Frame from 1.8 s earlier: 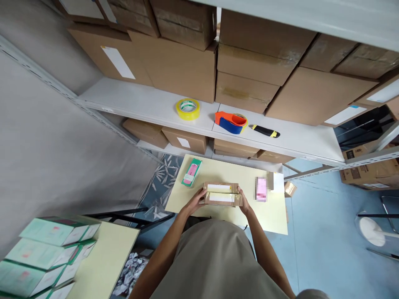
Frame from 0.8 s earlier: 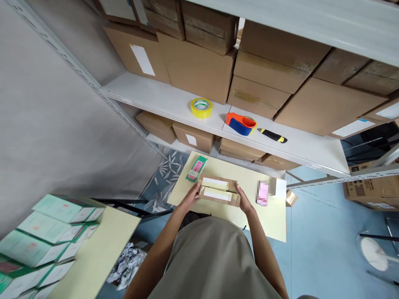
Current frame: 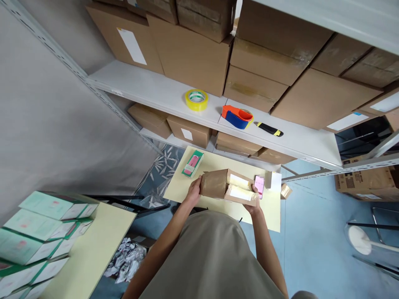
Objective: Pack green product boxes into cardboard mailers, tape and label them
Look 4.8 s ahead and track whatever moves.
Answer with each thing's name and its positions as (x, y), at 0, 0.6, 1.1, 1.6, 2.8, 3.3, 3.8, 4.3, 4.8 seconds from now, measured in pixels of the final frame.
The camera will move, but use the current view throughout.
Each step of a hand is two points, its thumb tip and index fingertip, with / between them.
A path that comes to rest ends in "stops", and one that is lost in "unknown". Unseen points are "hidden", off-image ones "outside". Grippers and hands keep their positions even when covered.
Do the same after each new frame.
small brown cardboard mailer box: (227, 186) (231, 186) (227, 188) (219, 185) (220, 179) stops
orange and blue tape dispenser: (237, 116) (237, 116) (237, 116) (237, 116) (234, 129) (226, 178) (220, 191) (226, 193) (231, 177)
left hand: (202, 175)/(207, 178) (209, 181)/(210, 183) (208, 183)/(208, 184) (204, 176)/(205, 178) (223, 151)/(221, 146) (219, 191)/(218, 190) (219, 179)/(216, 179) (215, 179)/(212, 182) (204, 168)/(203, 172)
right hand: (251, 183)/(240, 181) (255, 186)/(244, 182) (244, 184)/(235, 183) (236, 183)/(232, 183) (230, 138)/(232, 134) (222, 185)/(219, 185) (221, 201)/(220, 195) (226, 195)/(228, 198) (227, 178)/(235, 182)

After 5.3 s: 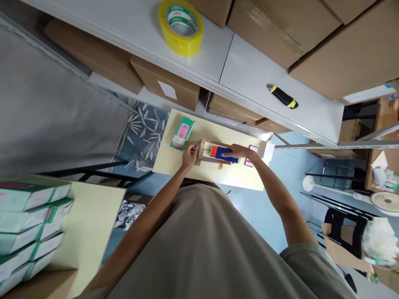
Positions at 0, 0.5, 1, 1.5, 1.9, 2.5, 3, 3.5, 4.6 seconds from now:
small brown cardboard mailer box: (214, 154) (217, 155) (216, 154) (215, 157) (223, 157) (234, 166) (219, 158) (220, 154) (224, 149)
orange and blue tape dispenser: (224, 154) (226, 157) (252, 163) (241, 159) (247, 152) (249, 70) (251, 78) stops
left hand: (199, 146)/(196, 147) (202, 147)/(199, 148) (201, 146)/(199, 147) (200, 147)/(197, 148) (211, 145)/(208, 141) (249, 121)/(251, 108) (204, 158)/(199, 155) (200, 155)/(199, 158) (202, 155)/(200, 153)
right hand: (219, 159)/(227, 157) (220, 160)/(226, 159) (248, 166)/(254, 168) (239, 160)/(241, 160) (247, 157)/(249, 154) (250, 79)/(251, 67) (225, 157)/(234, 151) (232, 159)/(230, 155) (236, 157)/(232, 155)

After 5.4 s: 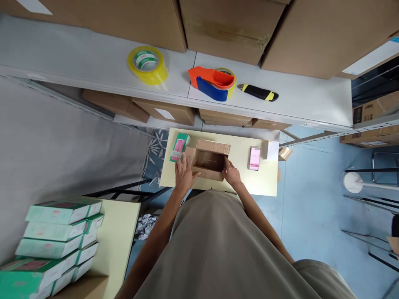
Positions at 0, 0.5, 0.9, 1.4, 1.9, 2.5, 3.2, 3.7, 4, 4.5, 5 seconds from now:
small brown cardboard mailer box: (209, 160) (211, 159) (203, 153) (199, 156) (175, 195) (78, 287) (81, 286) (85, 280) stops
crumpled white paper wad: hidden hidden hidden hidden hidden hidden hidden hidden hidden outside (112, 245)
left hand: (199, 170)/(190, 157) (202, 172)/(196, 165) (213, 169)/(209, 176) (213, 167)/(210, 177) (175, 212)/(173, 218) (110, 280)/(116, 271) outside outside outside outside outside
right hand: (225, 169)/(224, 156) (227, 168)/(225, 155) (220, 148)/(213, 142) (212, 145)/(204, 141) (196, 182)/(191, 178) (120, 237)/(112, 236) stops

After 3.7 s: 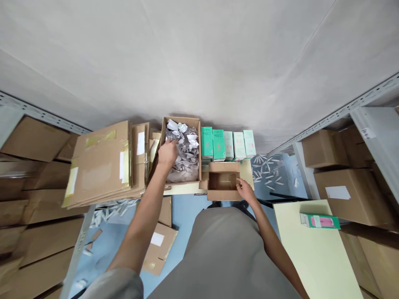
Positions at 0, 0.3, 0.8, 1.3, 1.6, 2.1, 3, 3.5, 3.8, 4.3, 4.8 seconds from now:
small brown cardboard mailer box: (223, 181) (223, 181) (224, 181) (224, 181) (224, 181) (225, 181) (257, 209) (300, 247) (319, 264) (318, 262) (333, 273)
green product box with pink picture: (320, 221) (320, 221) (320, 221) (320, 221) (320, 221) (320, 221) (320, 221) (320, 221) (320, 221) (320, 221) (335, 221)
crumpled white paper wad: hidden hidden (206, 149) (229, 180) (221, 182) (236, 193) (271, 218) (315, 267) (334, 286) (334, 283) (348, 294)
crumpled white paper wad: hidden hidden hidden hidden hidden (220, 180) (260, 208) (302, 247) (321, 255) (323, 252) (335, 261)
left hand: (175, 146)/(177, 143) (182, 148)/(182, 140) (202, 155)/(203, 150) (201, 162)/(203, 156) (194, 150)/(191, 149) (218, 178)/(216, 177) (258, 209)/(262, 208) (302, 242)/(299, 243) (324, 252)/(318, 248) (321, 226)/(323, 211) (326, 225)/(326, 217)
right hand: (238, 185)/(235, 179) (238, 185)/(235, 179) (238, 186)/(236, 179) (238, 185)/(236, 179) (238, 185)/(236, 178) (238, 185)/(236, 178) (274, 228)/(271, 221) (320, 285)/(314, 269) outside/(329, 287) outside/(332, 287) outside

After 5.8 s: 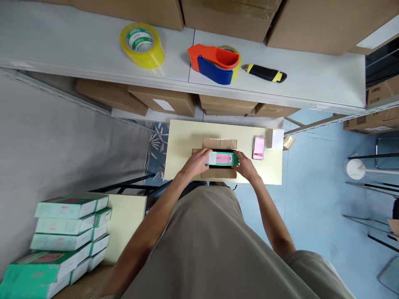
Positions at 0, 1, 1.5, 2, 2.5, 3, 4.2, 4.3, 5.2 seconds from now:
small brown cardboard mailer box: (219, 159) (221, 159) (195, 173) (116, 250) (118, 243) (116, 247) (116, 247) (116, 247) (112, 251)
green product box with pink picture: (222, 159) (221, 158) (197, 172) (121, 244) (125, 236) stops
crumpled white paper wad: hidden hidden hidden hidden hidden outside (119, 250) (119, 249) (115, 252)
left hand: (204, 164)/(213, 153) (207, 161)/(207, 150) (171, 183)/(173, 182) (104, 280)/(108, 274) outside outside outside outside (75, 291)/(73, 279)
right hand: (234, 166)/(232, 151) (234, 161)/(234, 153) (218, 167)/(217, 168) (130, 224)/(136, 220) (120, 226)/(127, 222) (121, 226)/(128, 225) (124, 225)/(129, 223) (124, 225)/(129, 223) (121, 228)/(126, 225)

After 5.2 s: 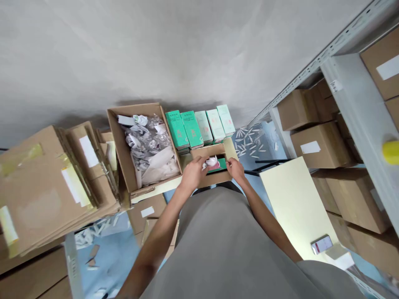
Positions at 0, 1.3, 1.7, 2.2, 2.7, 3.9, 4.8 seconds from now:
small brown cardboard mailer box: (211, 165) (286, 203) (310, 213) (312, 214) (318, 215) (323, 218) (323, 218)
orange and blue tape dispenser: outside outside outside outside outside outside (338, 224)
green product box with pink picture: (215, 165) (278, 201) (300, 209) (302, 213) (308, 212) hidden hidden
crumpled white paper wad: (204, 165) (275, 191) (298, 200) (299, 205) hidden hidden hidden
crumpled white paper wad: (212, 161) (279, 208) (301, 215) (301, 216) hidden hidden hidden
left hand: (206, 166)/(209, 158) (268, 187)/(275, 185) (292, 194)/(298, 193) (291, 210)/(300, 202) (297, 200)/(310, 190) (380, 212)/(387, 215) (338, 219)/(323, 211)
right hand: (227, 162)/(226, 164) (287, 217)/(284, 217) (308, 224)/(304, 223) (296, 228)/(306, 221) (320, 219)/(321, 215) outside (335, 228)/(321, 219)

